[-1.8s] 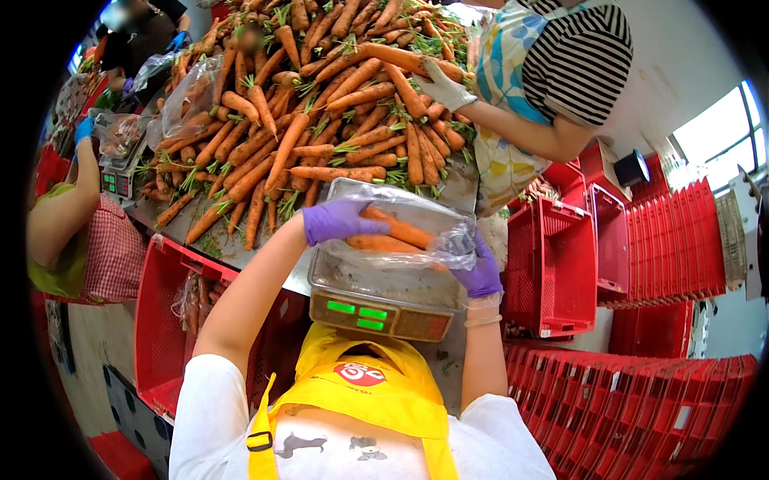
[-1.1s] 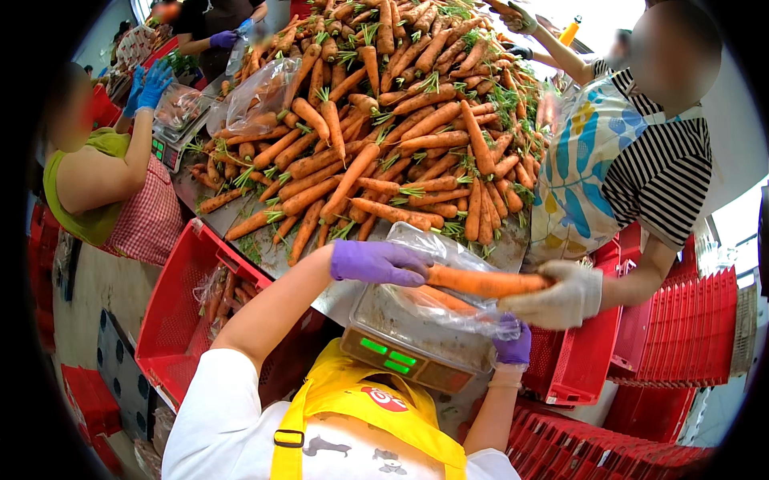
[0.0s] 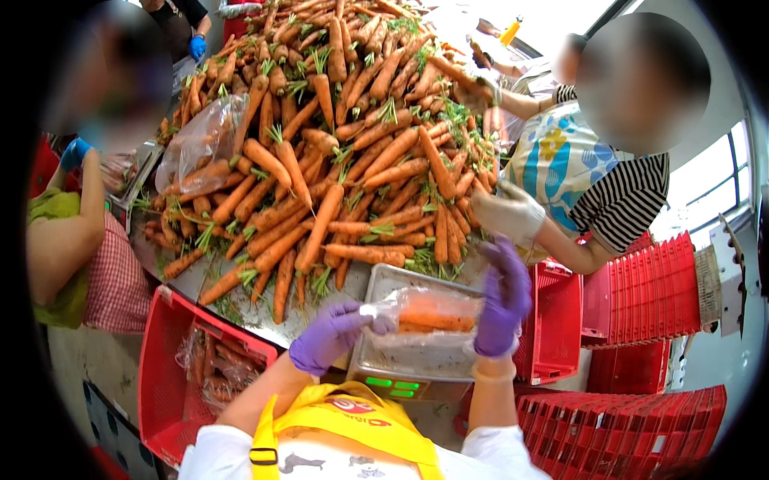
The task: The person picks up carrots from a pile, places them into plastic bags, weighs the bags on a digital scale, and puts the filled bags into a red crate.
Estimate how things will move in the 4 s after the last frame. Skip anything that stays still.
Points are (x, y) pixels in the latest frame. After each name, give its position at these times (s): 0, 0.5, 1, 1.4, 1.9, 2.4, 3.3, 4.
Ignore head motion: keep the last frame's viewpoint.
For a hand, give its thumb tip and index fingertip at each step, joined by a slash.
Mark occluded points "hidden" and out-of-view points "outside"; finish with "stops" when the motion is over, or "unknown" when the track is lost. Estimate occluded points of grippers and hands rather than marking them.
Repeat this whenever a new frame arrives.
clear plastic bag of carrots: (427, 318) (355, 304) (361, 295) stops
bunch of carrots: hidden hidden hidden (264, 187) (259, 223) (263, 282) stops
left hand: (367, 317)/(383, 323) (346, 336)/(358, 341) (313, 298)/(330, 303) (269, 201)/(278, 193) (240, 206)/(261, 203) (268, 268)/(275, 268) (267, 278)/(275, 278) (263, 277)/(271, 279)
right hand: (490, 272)/(505, 243) (360, 124)/(367, 105) (340, 111)/(347, 123) (282, 229)/(287, 236) (283, 267)/(296, 260) (378, 129)/(387, 111) (342, 112)/(358, 113) (397, 83)/(424, 85)

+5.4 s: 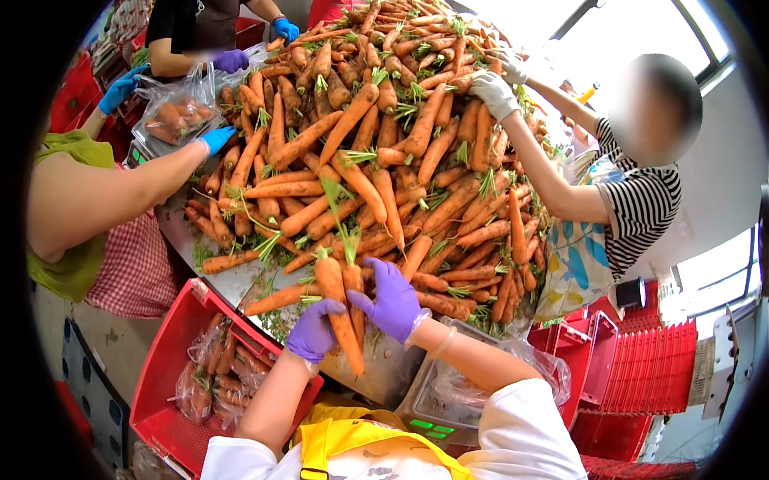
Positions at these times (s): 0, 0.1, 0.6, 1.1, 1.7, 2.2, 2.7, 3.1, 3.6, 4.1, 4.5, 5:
clear plastic bag of carrots: (481, 384) (481, 384) (481, 384) (481, 384) (481, 384) (481, 384) (481, 384) (481, 384) (481, 384) (481, 384) (481, 384) (502, 393)
bunch of carrots: (342, 310) (349, 316) (328, 332) (331, 298) (284, 336) (263, 308) (279, 308) (276, 311) (343, 295) (452, 356) (598, 381) (496, 389)
left hand: (341, 312)/(363, 292) (350, 321)/(367, 302) (336, 352)/(345, 331) (344, 298)/(350, 297) (292, 333)/(300, 321) (270, 305)/(275, 296) (289, 307)/(293, 298) (283, 315)/(287, 291) (348, 298)/(354, 266) (447, 344)/(467, 299) (511, 394)/(508, 337) (492, 339)/(494, 341)
right hand: (354, 291)/(369, 268) (356, 273)/(363, 264) (342, 266)/(343, 282) (364, 202)/(355, 212) (343, 196)/(353, 194) (392, 151)/(411, 124) (422, 97)/(437, 105) (433, 127)/(438, 117) (389, 243)/(376, 223) (447, 377)/(474, 275) (573, 387)/(624, 332) (487, 387)/(495, 361)

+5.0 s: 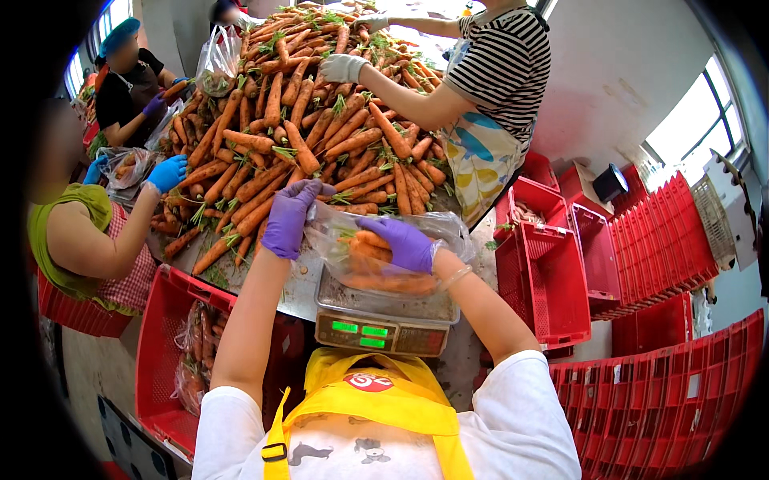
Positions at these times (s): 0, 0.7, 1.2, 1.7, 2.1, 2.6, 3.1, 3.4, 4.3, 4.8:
bunch of carrots: (375, 248) (383, 247) (387, 247) stops
tapered orange carrot: hidden hidden hidden hidden hidden hidden hidden hidden (339, 228) (236, 172)
left hand: (321, 185)/(331, 191) (336, 247)/(333, 203) (325, 244)/(318, 207) (356, 243)/(351, 207) (414, 243)/(403, 190) (330, 237)/(331, 220) (285, 259)/(276, 245) (258, 236)/(244, 222) (297, 242)/(304, 211) (227, 189)/(222, 176)
right hand: (377, 256)/(360, 220) (409, 267)/(406, 232) (426, 269)/(425, 235) (422, 272)/(418, 243) (455, 239)/(465, 236) (507, 238)/(492, 230) (469, 271)/(460, 259) (462, 277)/(455, 266) (489, 276)/(479, 255) (479, 276)/(465, 262)

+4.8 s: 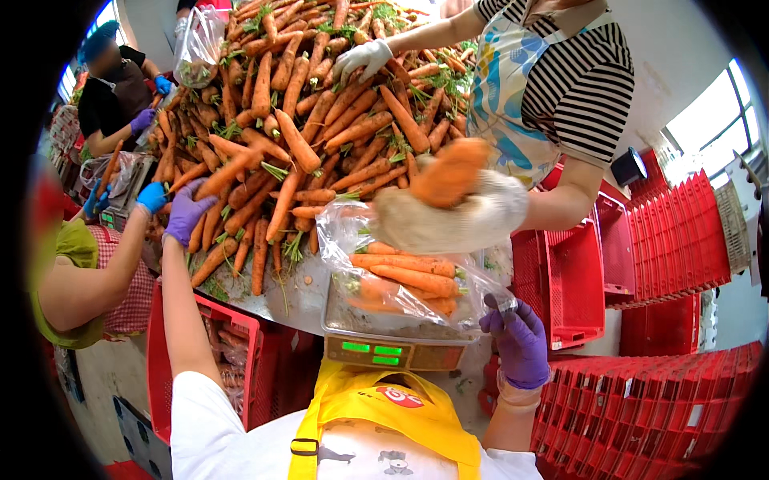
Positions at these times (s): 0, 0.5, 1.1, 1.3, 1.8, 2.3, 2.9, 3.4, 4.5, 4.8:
clear plastic bag of carrots: (402, 276) (401, 267) (412, 271) (406, 272) (409, 284) (426, 290) (417, 280) (403, 271) (436, 298) (415, 308)
slender carrot with green stem: (312, 211) (358, 205) (359, 179) (333, 195) (394, 268) (408, 258) (408, 258) (408, 258) hidden hidden
thick carrot with green stem: (451, 172) (451, 172) (451, 172) (451, 172) (451, 172) (425, 242) (365, 241) hidden hidden hidden
left hand: (217, 195)/(211, 179) (352, 188)/(347, 174) (342, 177)/(332, 182) (307, 195)/(303, 203) (361, 273)/(357, 257) (404, 246)/(396, 234) (325, 254)/(334, 250) (241, 96)/(257, 92) (394, 216)/(422, 210) (418, 273)/(424, 254)
right hand: (511, 319)/(497, 298) (496, 310)/(482, 284) (503, 296)/(496, 275) (508, 288)/(501, 268) (494, 303)/(483, 281) (507, 304)/(500, 278) (508, 284)/(505, 262) (510, 291)/(507, 264) (506, 273)/(499, 235) (445, 263)/(445, 222)

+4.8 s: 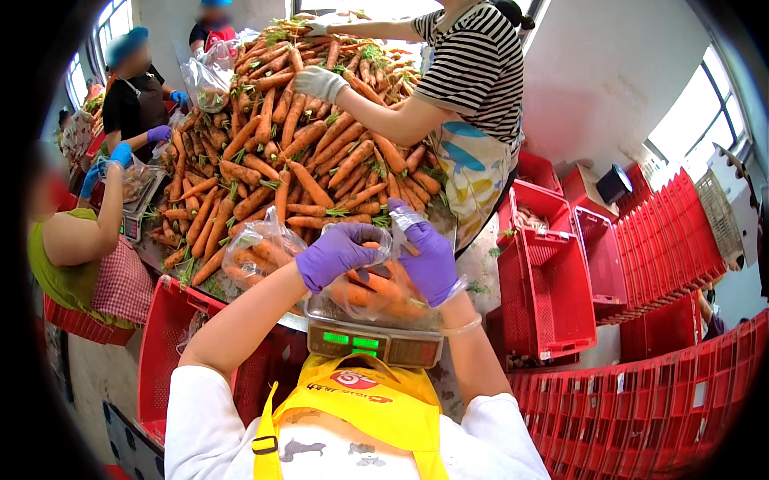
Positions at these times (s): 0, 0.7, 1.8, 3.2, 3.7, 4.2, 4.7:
clear plastic bag of carrots: (379, 282) (370, 285) (359, 299) (197, 376) (194, 429) (171, 397) hidden
clear plastic bag of carrots: (262, 254) (262, 254) (262, 254) (262, 254) (262, 254) (262, 254) (246, 254)
left hand: (380, 252)/(387, 239) (381, 250)/(374, 242) (376, 238)/(386, 223) (216, 407)/(215, 399) outside/(223, 478) (204, 338)/(189, 320) (183, 199)/(194, 202)
right hand: (403, 245)/(398, 206) (401, 271)/(400, 262) (414, 299)/(408, 290) (241, 325)/(250, 333) (206, 420)/(210, 418) (230, 297)/(234, 263) (267, 214)/(262, 224)

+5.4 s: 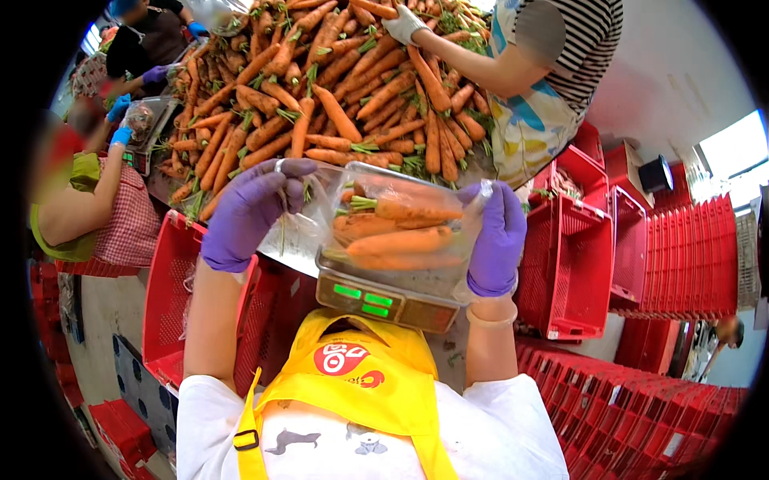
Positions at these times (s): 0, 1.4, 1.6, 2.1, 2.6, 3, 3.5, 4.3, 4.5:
clear plastic bag of carrots: (394, 226) (407, 240) (416, 238) (404, 233) (404, 233) (397, 233) (394, 222) (403, 217) (412, 217)
stout dirt-specked carrot: (415, 210) (414, 205) (421, 212) (278, 116) (270, 90) stops
orange carrot with leafy stub: hidden hidden hidden hidden hidden (344, 157) (344, 157) (416, 143) (385, 141)
left hand: (278, 177)/(308, 164) (399, 221)/(405, 193) (391, 228)/(387, 200) (255, 129)/(263, 136) (371, 184)/(360, 157) (365, 246)/(358, 233) (356, 166)/(356, 160) (412, 143)/(411, 137) (364, 150)/(365, 130)
right hand: (495, 191)/(474, 193) (501, 249)/(491, 238) (519, 240)/(504, 230) (562, 263)/(547, 241) (495, 270)/(520, 234) (485, 258)/(480, 244) (486, 255)/(472, 248) (484, 262)/(478, 249) (504, 245)/(501, 220)

